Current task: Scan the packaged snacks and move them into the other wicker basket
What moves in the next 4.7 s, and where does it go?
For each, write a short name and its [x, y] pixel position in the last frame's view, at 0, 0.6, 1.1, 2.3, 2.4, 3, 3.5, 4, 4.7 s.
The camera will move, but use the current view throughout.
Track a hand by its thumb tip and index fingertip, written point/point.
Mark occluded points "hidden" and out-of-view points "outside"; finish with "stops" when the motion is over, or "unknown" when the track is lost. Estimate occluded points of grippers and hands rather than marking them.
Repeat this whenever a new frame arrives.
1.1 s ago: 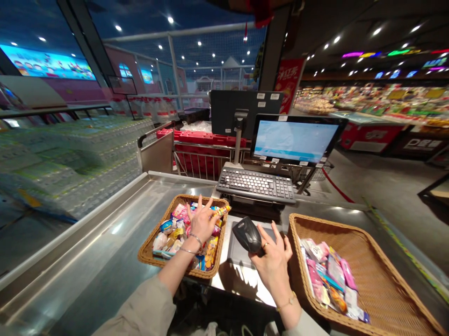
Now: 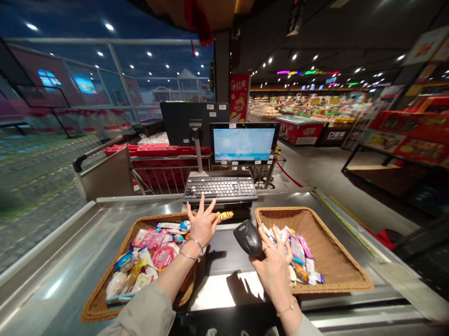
black handheld barcode scanner: [248, 238] [279, 239] [307, 250] [243, 237] [236, 237] [212, 246] [209, 245] stops
yellow-orange spiral lollipop: [225, 216] [249, 218] [269, 232] [282, 245] stops
left hand: [220, 218]/[220, 217] [247, 216]/[249, 214] [267, 227]/[272, 226] [212, 229]/[214, 214] [202, 232]/[204, 216] [163, 249]/[162, 234] [162, 258]/[159, 243] [149, 250]/[146, 239] [157, 272]/[160, 266]
right hand: [257, 253]/[253, 243] [281, 250]/[286, 233] [306, 262]/[312, 251] [247, 249]/[246, 236] [240, 250]/[239, 237] [216, 257]/[215, 253] [211, 256]/[212, 252] stops

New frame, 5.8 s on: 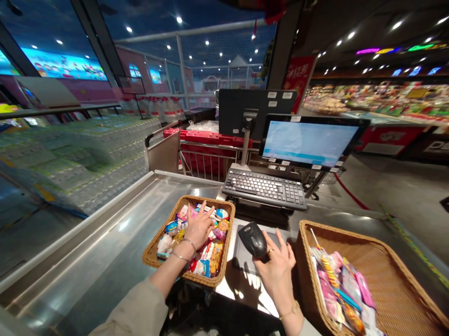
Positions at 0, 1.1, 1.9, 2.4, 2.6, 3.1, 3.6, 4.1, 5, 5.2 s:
black handheld barcode scanner: [253, 240] [252, 244] [251, 246] [253, 246] [254, 245] [252, 247] [258, 245] [280, 249] [355, 279] [382, 291]
round orange lollipop: [217, 223] [237, 220] [237, 218] [237, 217] [239, 215] [241, 213] [243, 212] [260, 216] [318, 234] [330, 245]
left hand: [213, 226]/[212, 228] [227, 223]/[225, 226] [228, 222]/[226, 226] [228, 222]/[226, 226] [229, 221]/[228, 225] [232, 222]/[233, 225] [234, 221]/[234, 224] [251, 220]/[249, 223] [305, 232]/[301, 233] [316, 238]/[310, 240]
right hand: [259, 255]/[257, 248] [260, 259]/[258, 256] [262, 261]/[255, 250] [264, 261]/[258, 248] [263, 259]/[259, 248] [262, 259]/[257, 246] [266, 259]/[262, 244] [286, 266]/[287, 251] [354, 293]/[370, 281] [377, 304]/[391, 295]

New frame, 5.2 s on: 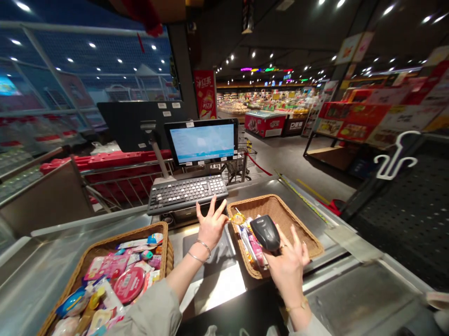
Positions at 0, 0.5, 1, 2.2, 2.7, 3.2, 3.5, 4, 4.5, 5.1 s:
black handheld barcode scanner: [265, 232] [286, 236] [266, 231] [196, 243] [189, 248] [192, 246] [194, 245] [190, 249] stops
round orange lollipop: [238, 218] [257, 225] hidden hidden hidden hidden hidden hidden hidden hidden
yellow-orange snack pack: [151, 298] [151, 298] [151, 298] [151, 298] [151, 298] [151, 298] [151, 298] [145, 301] [144, 292] [132, 267]
left hand: [229, 219]/[226, 222] [250, 226]/[256, 217] [236, 228]/[235, 211] [139, 271]/[138, 254] [137, 285]/[142, 267] [152, 277]/[162, 271] [152, 286]/[163, 274] [141, 305]/[152, 279] [141, 304]/[150, 277] [138, 274]/[134, 255]
right hand: [263, 244]/[270, 232] [284, 244]/[288, 239] [264, 240]/[269, 231] [199, 256]/[199, 246] [192, 260]/[192, 254] [195, 259]/[195, 250] [197, 258]/[198, 251] [194, 262]/[194, 250] [196, 262]/[196, 251] [195, 261]/[193, 249]

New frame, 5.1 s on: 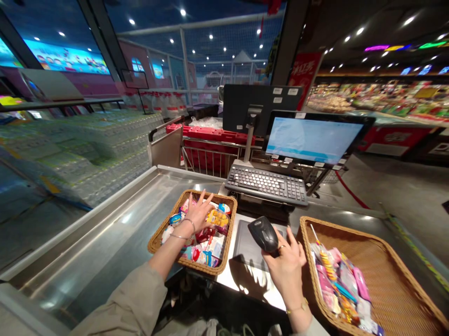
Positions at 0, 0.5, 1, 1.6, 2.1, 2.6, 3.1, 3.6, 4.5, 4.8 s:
black handheld barcode scanner: [264, 234] [261, 235] [256, 237] [257, 238] [259, 238] [274, 238] [306, 248] [348, 269] [426, 314] [428, 315]
yellow-orange snack pack: [217, 219] [227, 206] [238, 209] [240, 209] [243, 210] [252, 210] [275, 216] [301, 230] [346, 263] [349, 270]
left hand: [213, 225]/[214, 210] [221, 213]/[221, 199] [232, 218]/[232, 201] [235, 218]/[235, 201] [238, 217]/[238, 201] [247, 217]/[247, 200] [270, 222]/[274, 206] [300, 236]/[307, 218] [344, 258]/[375, 255] [349, 256]/[366, 237]
right hand: [267, 248]/[267, 237] [267, 249]/[265, 239] [265, 251]/[262, 241] [265, 250]/[262, 241] [267, 251]/[264, 240] [282, 253]/[279, 241] [311, 263]/[312, 250] [351, 283]/[362, 269] [415, 323]/[439, 322] [417, 324]/[437, 324]

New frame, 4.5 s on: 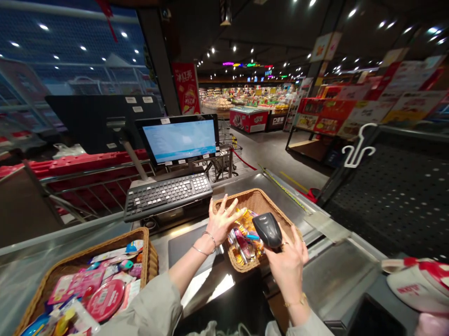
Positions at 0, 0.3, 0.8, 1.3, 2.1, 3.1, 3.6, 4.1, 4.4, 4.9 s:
black handheld barcode scanner: [267, 230] [269, 229] [233, 226] [191, 236] [168, 249] [167, 248] [168, 244] [163, 250] [164, 250] [168, 250]
yellow-orange snack pack: [246, 222] [249, 225] [255, 229] [262, 234] stops
left hand: [236, 223]/[245, 210] [236, 220]/[238, 201] [208, 227]/[204, 209] [161, 249]/[156, 230] [114, 278]/[109, 260] [112, 274]/[115, 260] [111, 266]/[115, 268] [95, 294]/[98, 294] [104, 297]/[103, 287] [107, 303]/[106, 289]
right hand: [265, 240]/[273, 229] [266, 239]/[274, 230] [230, 237]/[239, 221] [194, 248]/[198, 235] [172, 261]/[173, 250] [170, 260]/[172, 250] [172, 255]/[174, 245] [166, 260]/[168, 249] [167, 262]/[170, 251] [172, 262]/[173, 249]

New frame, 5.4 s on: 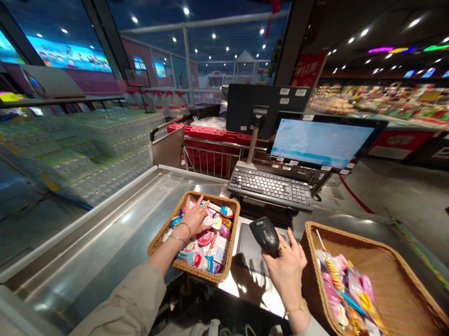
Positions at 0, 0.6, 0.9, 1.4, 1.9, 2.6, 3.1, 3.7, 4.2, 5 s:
black handheld barcode scanner: [265, 234] [268, 237] [268, 238] [269, 239] [273, 241] [301, 250] [333, 267] [373, 290] [407, 312] [332, 262]
white and pastel wrapped candy: [213, 222] [230, 214] [238, 214] [244, 214] [250, 213] [270, 215] [297, 224] [323, 240] [347, 262] hidden
left hand: [210, 227]/[208, 219] [227, 218]/[224, 211] [234, 218]/[231, 211] [241, 216]/[238, 209] [246, 216]/[242, 209] [266, 218]/[263, 210] [292, 227]/[289, 216] [316, 241]/[316, 229] [339, 255]/[359, 243] [281, 233]/[286, 219]
right hand: [267, 248]/[269, 240] [272, 251]/[272, 242] [274, 253]/[272, 244] [276, 254]/[273, 245] [281, 257]/[276, 245] [308, 266]/[305, 254] [339, 282]/[342, 266] [371, 304]/[382, 295] [399, 326]/[412, 322] [332, 273]/[339, 264]

